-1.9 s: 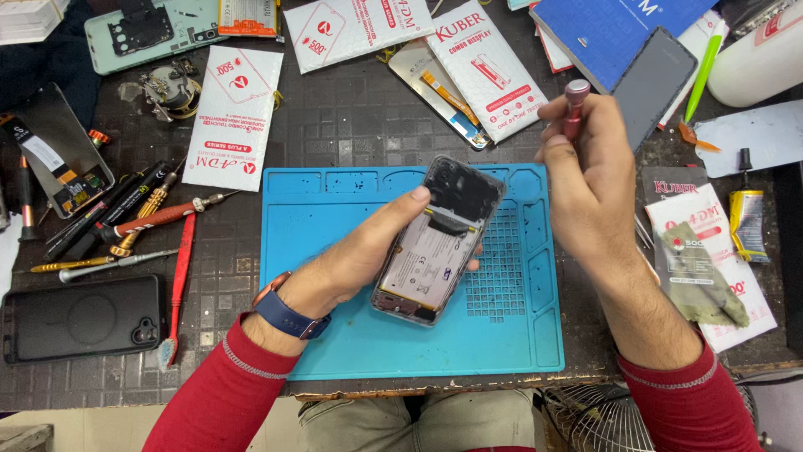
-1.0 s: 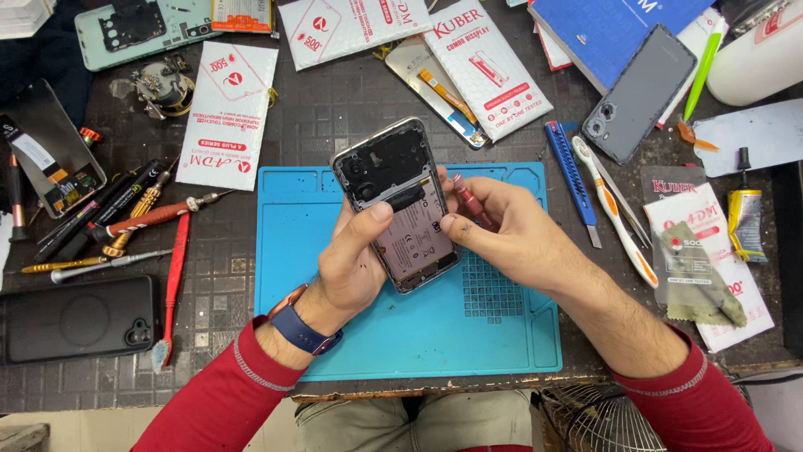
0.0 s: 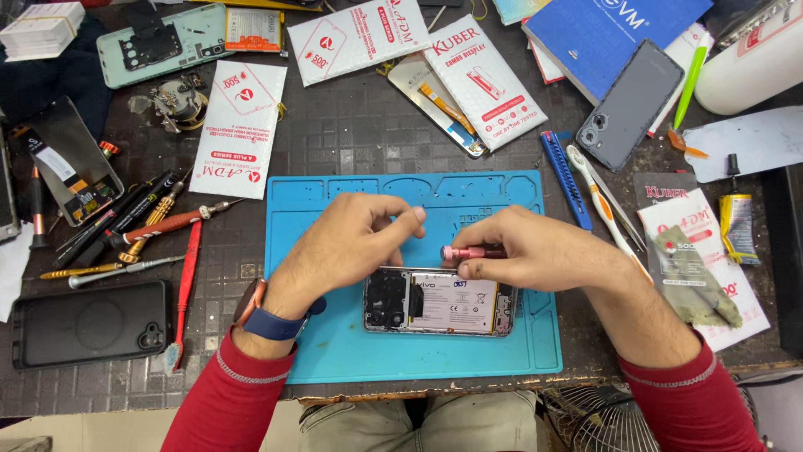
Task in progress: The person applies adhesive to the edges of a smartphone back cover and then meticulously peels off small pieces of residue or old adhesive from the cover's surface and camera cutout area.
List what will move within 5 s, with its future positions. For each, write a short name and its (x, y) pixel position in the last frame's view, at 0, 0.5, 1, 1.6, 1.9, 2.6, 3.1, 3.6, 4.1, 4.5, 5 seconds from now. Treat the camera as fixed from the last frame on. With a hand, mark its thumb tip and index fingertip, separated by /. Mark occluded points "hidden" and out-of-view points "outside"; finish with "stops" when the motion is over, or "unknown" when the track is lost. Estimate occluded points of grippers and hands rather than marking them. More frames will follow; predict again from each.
pink metal precision screwdriver: (482, 254) (601, 139) (669, 147) hidden hidden (642, 174) stops
gray smartphone back cover: (630, 105) (630, 105) (630, 105) (627, 99) (629, 111) (653, 94) (456, 213) (434, 245) (419, 222) (430, 237) (437, 233)
left hand: (419, 215)/(416, 240) (432, 233)/(422, 234) (429, 233)/(418, 234) (429, 233)/(418, 234) (429, 231)/(418, 232) (419, 198)/(420, 193) (426, 200)/(423, 208) (438, 215)/(429, 225) (419, 192)/(414, 202) (432, 207)/(433, 207) (431, 210)/(433, 196)
right hand: (463, 276)/(449, 263) (582, 136)/(588, 128) (656, 159)/(673, 147) (632, 168)/(599, 90) (628, 148)/(603, 111) (686, 100)/(706, 78) (492, 168)/(494, 147) (468, 202)/(463, 178) (472, 218)/(467, 223) (472, 240)/(479, 238) (479, 224)/(488, 219)

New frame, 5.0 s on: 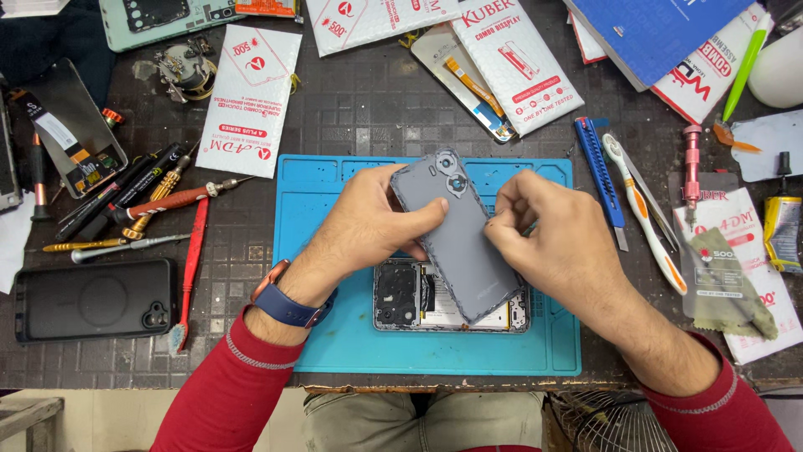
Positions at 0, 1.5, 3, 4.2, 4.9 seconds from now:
gray smartphone back cover: (457, 236) (436, 210) (431, 212) (429, 202) (388, 139)
left hand: (447, 205)/(449, 189) (429, 186)/(428, 177) (425, 183)/(420, 181) (419, 176)/(414, 174) (325, 98)/(363, 107)
right hand: (496, 221)/(506, 216) (501, 254)/(504, 240) (490, 253)/(491, 239) (489, 243)/(497, 237) (453, 318)/(463, 306)

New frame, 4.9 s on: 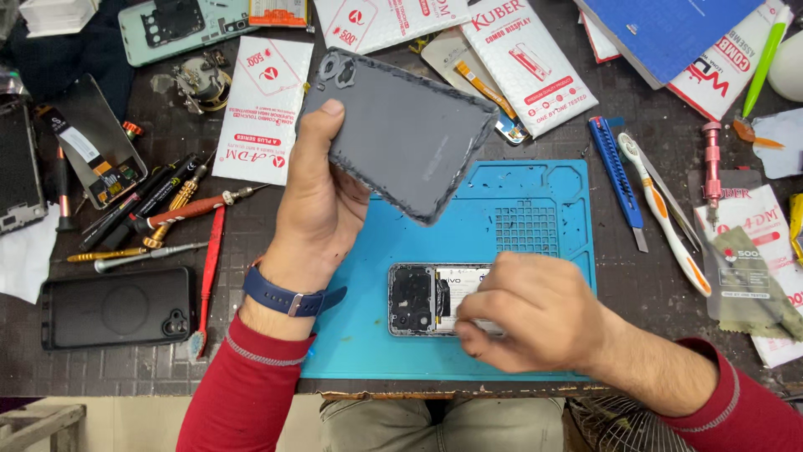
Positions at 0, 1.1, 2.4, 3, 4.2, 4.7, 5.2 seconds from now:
gray smartphone back cover: (395, 134) (648, 87) (636, 107) (629, 92) (493, 132) (455, 221) (453, 225)
left hand: (331, 93)/(370, 102) (473, 52)/(520, 69) (528, 54)/(541, 105) (558, 59)/(536, 116) (459, 102)/(469, 88) (449, 180)/(458, 169) (449, 184)/(452, 173)
right hand: (460, 315)/(471, 304) (463, 294)/(459, 269) (459, 301)/(444, 243) (459, 298)/(447, 221) (497, 237)/(492, 215) (524, 179)/(511, 203) (493, 212)/(500, 219)

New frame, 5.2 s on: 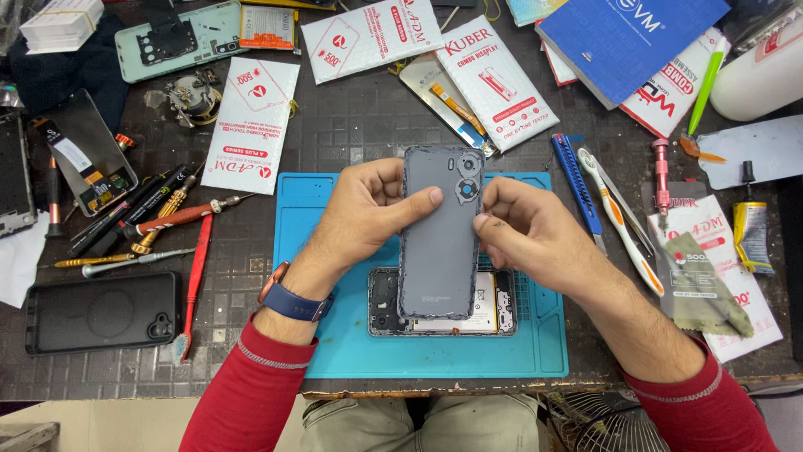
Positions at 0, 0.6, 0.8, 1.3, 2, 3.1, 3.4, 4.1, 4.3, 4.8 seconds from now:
gray smartphone back cover: (440, 232) (461, 227) (456, 230) (468, 220) (467, 227) (464, 234) (471, 234) (474, 223) (472, 223) (456, 239)
left hand: (436, 194)/(439, 185) (406, 162)/(421, 176) (439, 196)/(435, 187) (450, 216)/(448, 179) (422, 189)/(432, 194) (435, 217)/(436, 222) (431, 217)/(441, 222) (413, 182)/(420, 184) (420, 193)/(423, 195) (415, 204)/(413, 207)
right hand: (477, 220)/(484, 226) (494, 206)/(495, 216) (488, 210)/(493, 220) (504, 200)/(505, 206) (501, 206)/(504, 214) (495, 210)/(495, 217) (499, 207)/(498, 212) (508, 201)/(502, 208) (505, 203)/(501, 210) (488, 220)/(497, 227)

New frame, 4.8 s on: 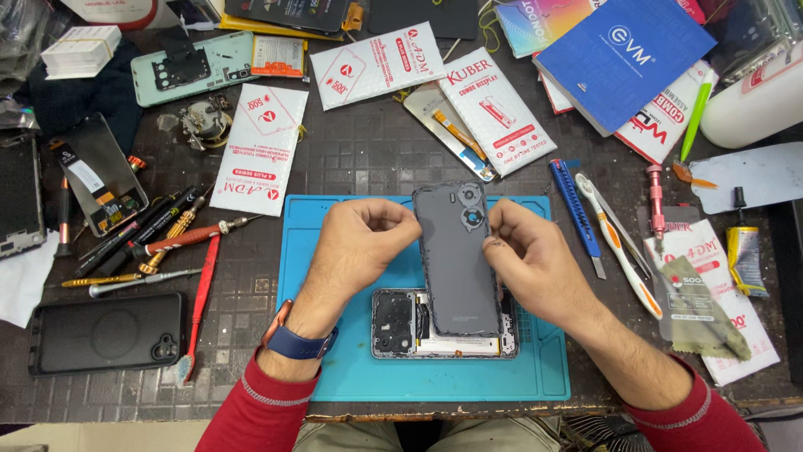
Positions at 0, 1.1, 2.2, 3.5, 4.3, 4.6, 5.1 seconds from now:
gray smartphone back cover: (457, 260) (458, 272) (460, 277) (508, 301) (501, 301) stops
left hand: (417, 225)/(415, 227) (422, 234)/(417, 236) (422, 240)/(412, 240) (433, 266)/(426, 262) (428, 265)/(420, 261) (429, 238)/(424, 233) (443, 246)/(439, 241)
right hand: (488, 241)/(497, 248) (479, 249)/(462, 236) (479, 253)/(457, 237) (489, 275)/(474, 263) (490, 275)/(470, 260) (486, 274)/(469, 259) (485, 283)/(466, 271)

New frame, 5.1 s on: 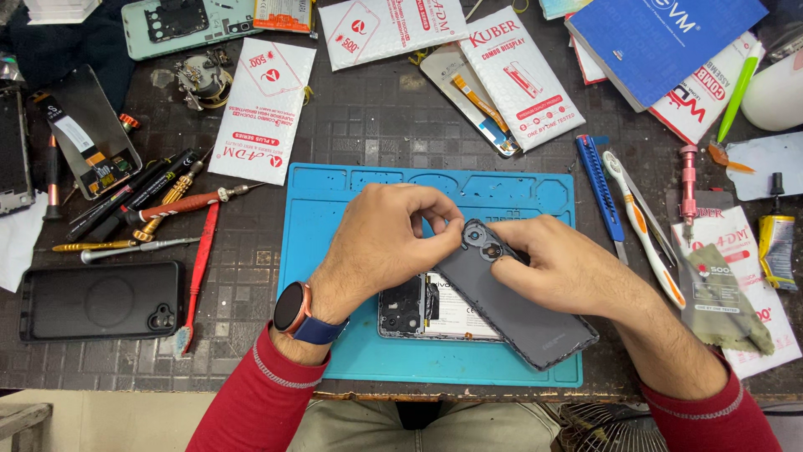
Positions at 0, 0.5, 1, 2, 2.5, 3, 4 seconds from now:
gray smartphone back cover: (514, 293) (517, 303) (516, 299) (508, 260) stops
left hand: (459, 228)/(454, 222) (456, 248)/(452, 243) (452, 238)/(449, 235) (443, 203)/(442, 200) (440, 214)/(436, 212) (444, 213)/(437, 209) (419, 167)/(415, 177)
right hand: (501, 267)/(480, 253) (499, 278)/(480, 267) (507, 271)/(498, 270) (522, 228)/(504, 226) (520, 232)/(501, 234) (521, 233)/(501, 237) (533, 230)/(512, 232)

